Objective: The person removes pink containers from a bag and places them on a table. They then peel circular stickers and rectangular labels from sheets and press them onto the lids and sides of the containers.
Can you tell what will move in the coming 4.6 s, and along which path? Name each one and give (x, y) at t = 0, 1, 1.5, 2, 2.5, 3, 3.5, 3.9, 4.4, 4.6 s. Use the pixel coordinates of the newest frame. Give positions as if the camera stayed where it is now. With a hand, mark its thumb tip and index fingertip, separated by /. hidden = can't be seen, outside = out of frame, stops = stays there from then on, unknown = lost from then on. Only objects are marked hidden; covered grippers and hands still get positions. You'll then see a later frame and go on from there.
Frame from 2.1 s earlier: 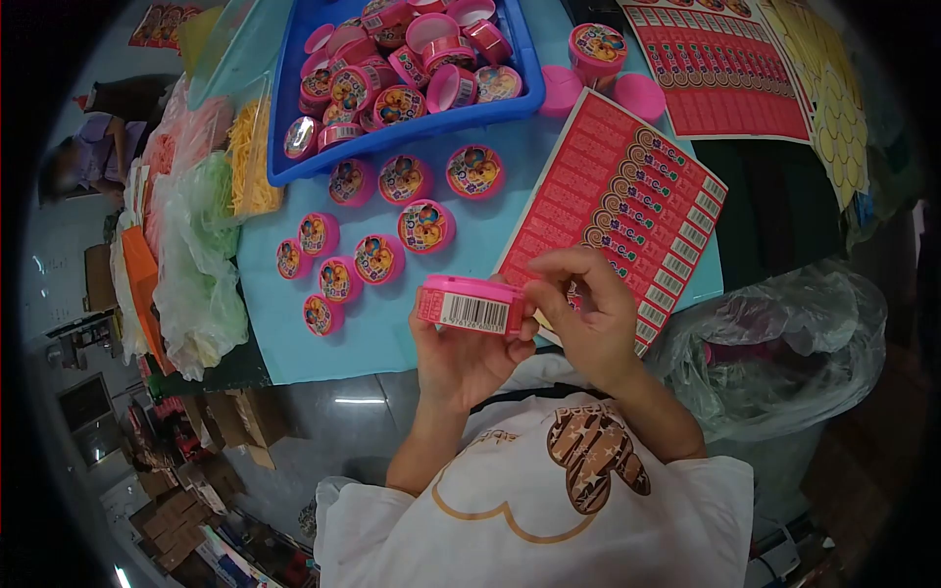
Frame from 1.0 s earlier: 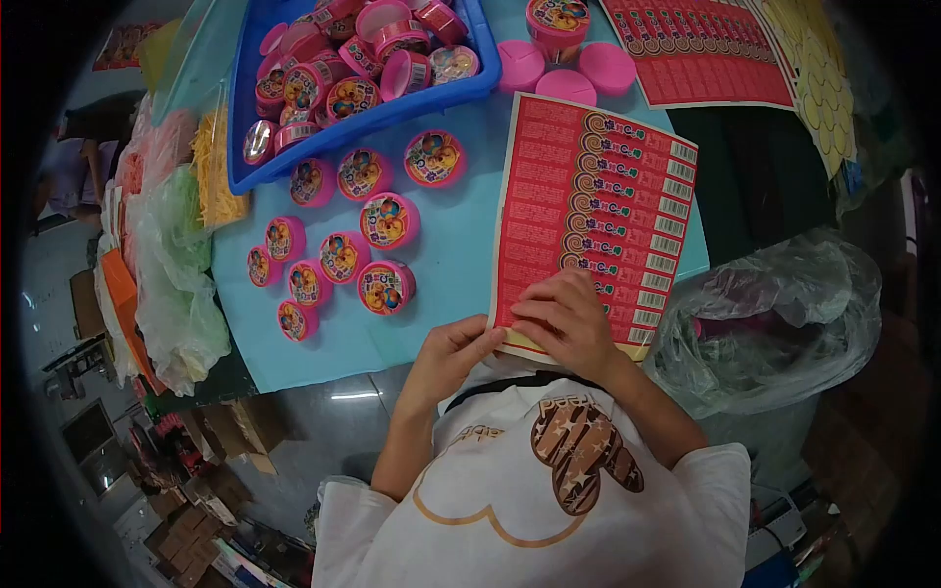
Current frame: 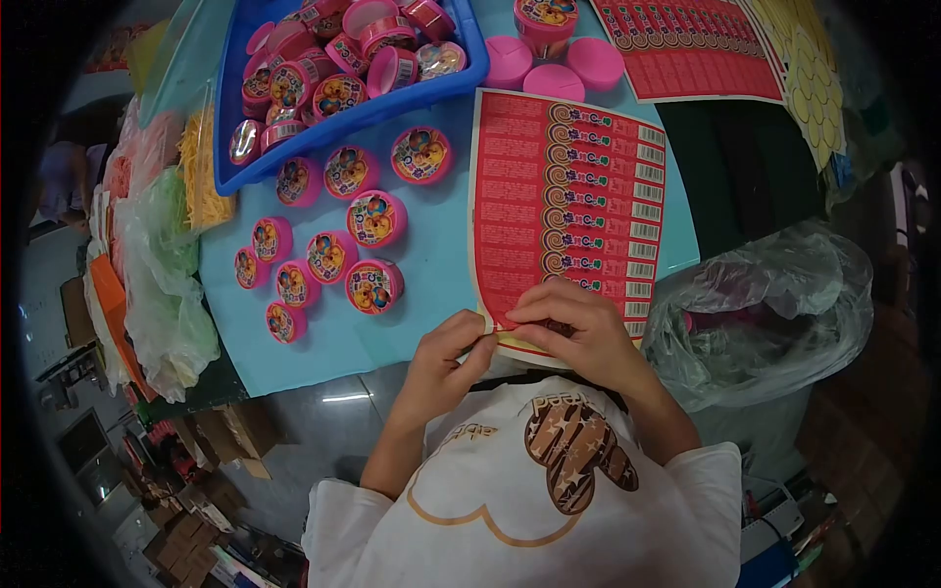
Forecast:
sheet of red rectangular labels: (568, 220) (553, 219) (553, 223) (548, 217) (551, 216) (554, 221) (559, 206) (554, 193) stops
red label strip: hidden (516, 330) (511, 331) (528, 322) (515, 319) (535, 304) (848, 292) (528, 301) (506, 232) (550, 194)
left hand: (490, 345)/(492, 339) (498, 347)/(495, 321) (489, 345)/(483, 309) (481, 329)/(473, 299) (486, 337)/(467, 330) (490, 333)/(477, 328) (466, 307)/(450, 299) (491, 327)/(473, 298) (398, 233)/(380, 207) (447, 175)/(408, 145)
right hand: (525, 334)/(516, 315) (517, 340)/(515, 329) (520, 341)/(516, 326) (531, 340)/(533, 329) (527, 340)/(526, 317) (545, 318)/(550, 307) (864, 318)/(859, 286) (532, 320)/(533, 308) (599, 272)/(600, 242) (652, 232)/(661, 214)

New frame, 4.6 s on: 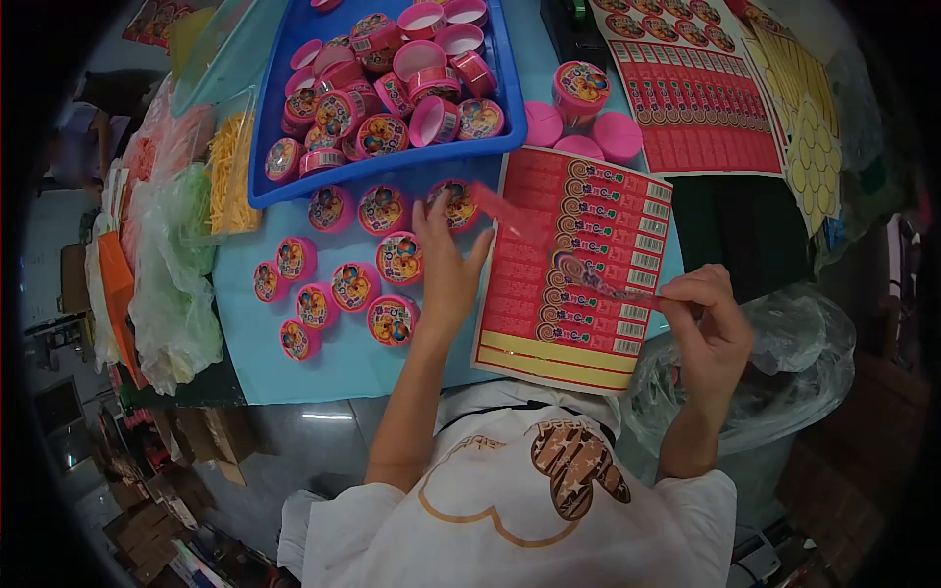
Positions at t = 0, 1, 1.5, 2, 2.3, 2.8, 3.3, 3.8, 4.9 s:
pink round container with cartoon lid: (456, 207) (497, 336) (502, 339) (503, 335) (509, 338) (521, 336) (534, 337) (560, 325) (494, 348)
red label strip: (576, 270) (471, 385) (484, 448) (478, 395) (484, 385) (505, 384) (539, 387) (565, 382) (479, 394)
left hand: (478, 231)/(447, 198) (457, 372)/(496, 287) (509, 409)/(470, 269) (454, 358)/(488, 271) (458, 374)/(498, 278) (448, 396)/(486, 248) (528, 397)/(461, 244) (481, 333)/(469, 238) (381, 313)/(525, 285)
right hand: (653, 306)/(662, 293) (556, 368)/(565, 353) (569, 410)/(589, 393) (562, 384)/(580, 367) (569, 369)/(589, 355) (562, 365)/(594, 332) (569, 373)/(597, 305) (589, 356)/(608, 284) (556, 387)/(581, 312)

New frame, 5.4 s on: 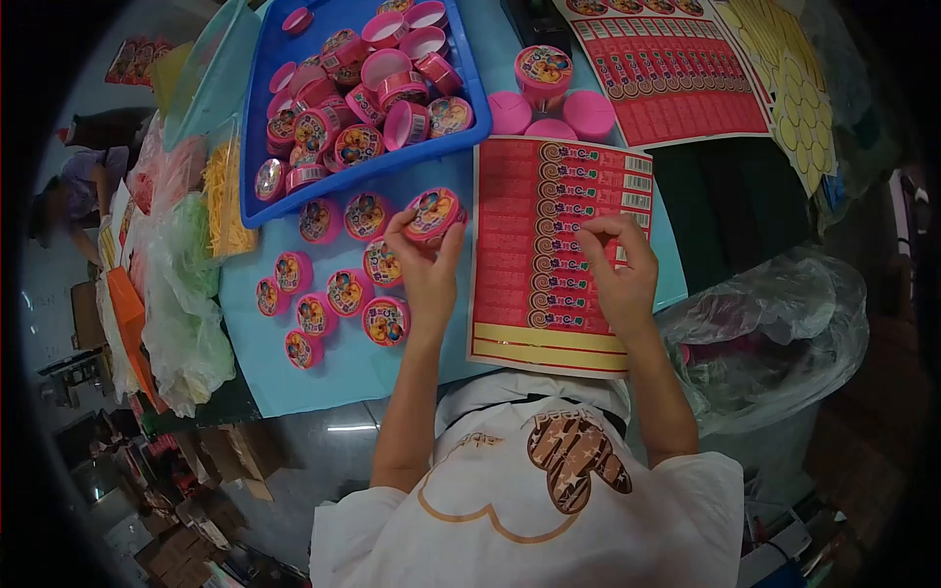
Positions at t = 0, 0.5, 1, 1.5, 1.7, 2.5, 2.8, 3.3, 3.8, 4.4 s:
left hand: (455, 227)/(411, 203) (474, 336)/(464, 313) (486, 354)/(490, 351) (486, 363)/(487, 356) (484, 357)/(486, 350) (478, 338)/(489, 331) (485, 347)/(494, 341) (489, 343)/(497, 333) (488, 345)/(492, 331) (481, 339)/(489, 331)
right hand: (575, 247)/(584, 232) (535, 322)/(538, 311) (517, 336)/(519, 323) (504, 352)/(503, 341) (513, 339)/(514, 335) (502, 372)/(499, 355) (505, 342)/(508, 329) (512, 332)/(515, 321) (507, 338)/(506, 324) (514, 334)/(512, 321)

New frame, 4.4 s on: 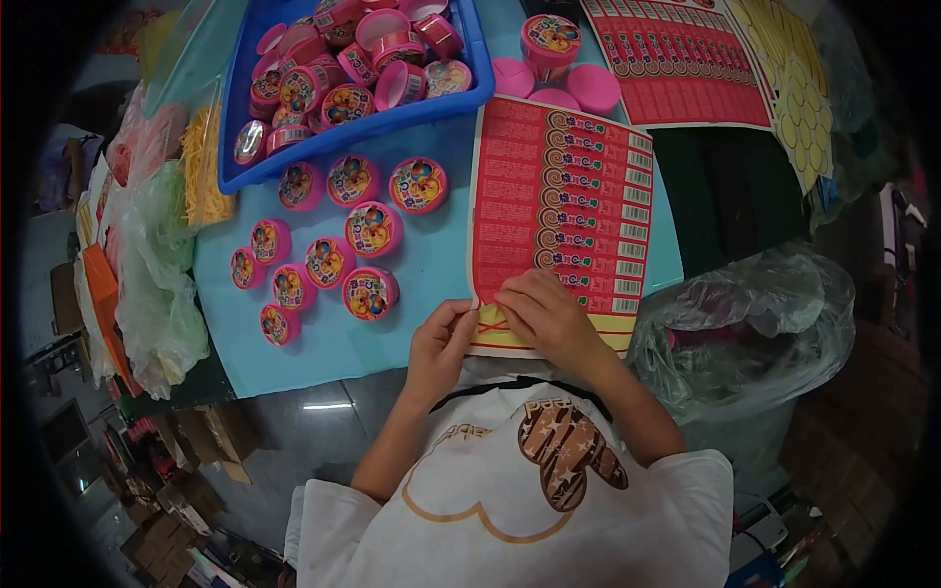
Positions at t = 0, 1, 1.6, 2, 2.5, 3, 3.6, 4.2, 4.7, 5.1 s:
pink round container with cartoon lid: (373, 229) (373, 229) (373, 229) (372, 230) (457, 309) (464, 326) (478, 313) (473, 285) (483, 283) (442, 257)
red label strip: (553, 298) (522, 335) (455, 372) (563, 315) (485, 414) (480, 389) (491, 359) (500, 319) (520, 322) (473, 300)
left hand: (472, 314)/(480, 306) (494, 361)/(484, 320) (398, 394)/(381, 385) (374, 259)/(343, 218) (474, 352)/(423, 249) (367, 349)/(455, 276) (390, 313)/(473, 278) (374, 314)/(429, 222) (385, 300)/(370, 211) (481, 294)/(392, 213)
right hand: (508, 310)/(506, 295) (541, 355)/(537, 332) (504, 347)/(494, 315) (569, 315)/(566, 300) (542, 399)/(514, 382) (511, 385)/(506, 364) (518, 357)/(519, 338) (501, 331)/(515, 266) (524, 325)/(537, 264) (496, 325)/(501, 265)

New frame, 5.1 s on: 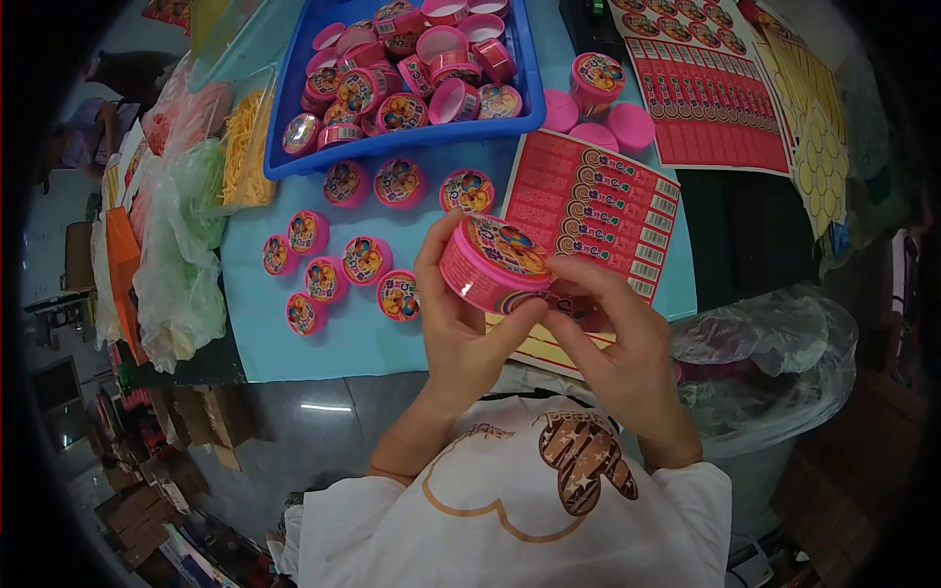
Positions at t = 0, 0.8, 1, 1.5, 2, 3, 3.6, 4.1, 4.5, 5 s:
pink round container with cartoon lid: (497, 265) (514, 284) (529, 278) (504, 296) (420, 242) (410, 228) stops
red label strip: (525, 304) (490, 302) (502, 299) (498, 321) hidden hidden hidden hidden hidden hidden
left hand: (532, 299)/(461, 219) (427, 263)/(522, 241) (445, 253)/(507, 227) (399, 280)/(516, 248) (433, 259)/(410, 229) (499, 328)/(499, 324) (504, 334)/(500, 330) (506, 332)/(504, 329) (509, 334)/(507, 330) (499, 341)/(496, 336)
right hand: (542, 328)/(554, 276) (555, 317)/(572, 271) (552, 316)/(573, 260) (588, 329)/(610, 267) (588, 264)/(588, 250) (525, 322)/(526, 307) (529, 327)/(526, 309) (534, 320)/(530, 307) (541, 312)/(542, 299) (533, 320)/(528, 311)

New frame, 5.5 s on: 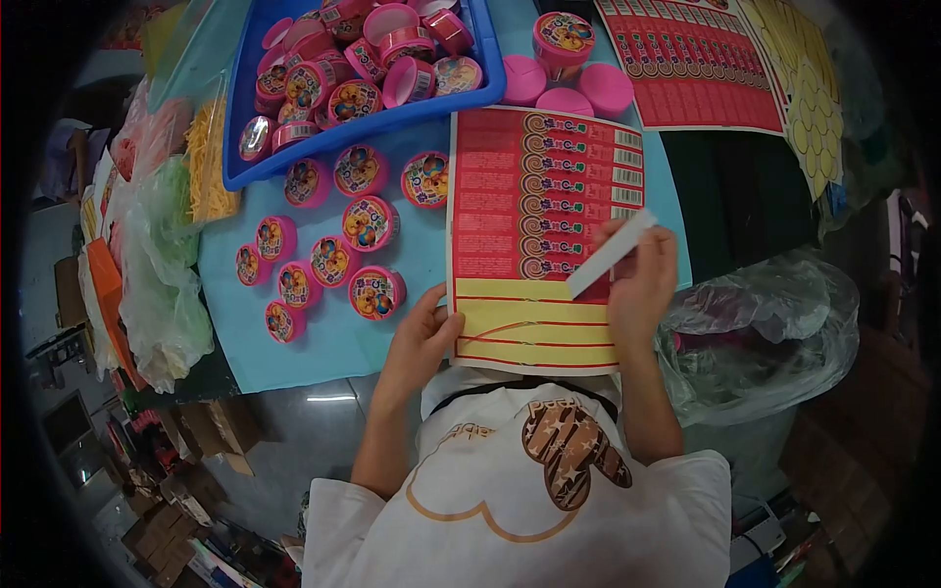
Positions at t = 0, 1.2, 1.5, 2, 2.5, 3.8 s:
pink round container with cartoon lid: (360, 171) (360, 171) (363, 161) (471, 322) (485, 320) (486, 304)
red label strip: (613, 253) (543, 300) (625, 288) (493, 377) (494, 378) (498, 366)
left hand: (463, 315)/(465, 287) (390, 233)/(355, 199) (380, 186)/(345, 160) (488, 363)/(454, 275) (452, 339)/(476, 251) (408, 303)/(382, 207)
right hand: (646, 236)/(636, 234) (591, 309)/(586, 290) (669, 285)/(668, 269) (543, 360)/(529, 335) (540, 368)/(533, 320) (543, 343)/(537, 284)

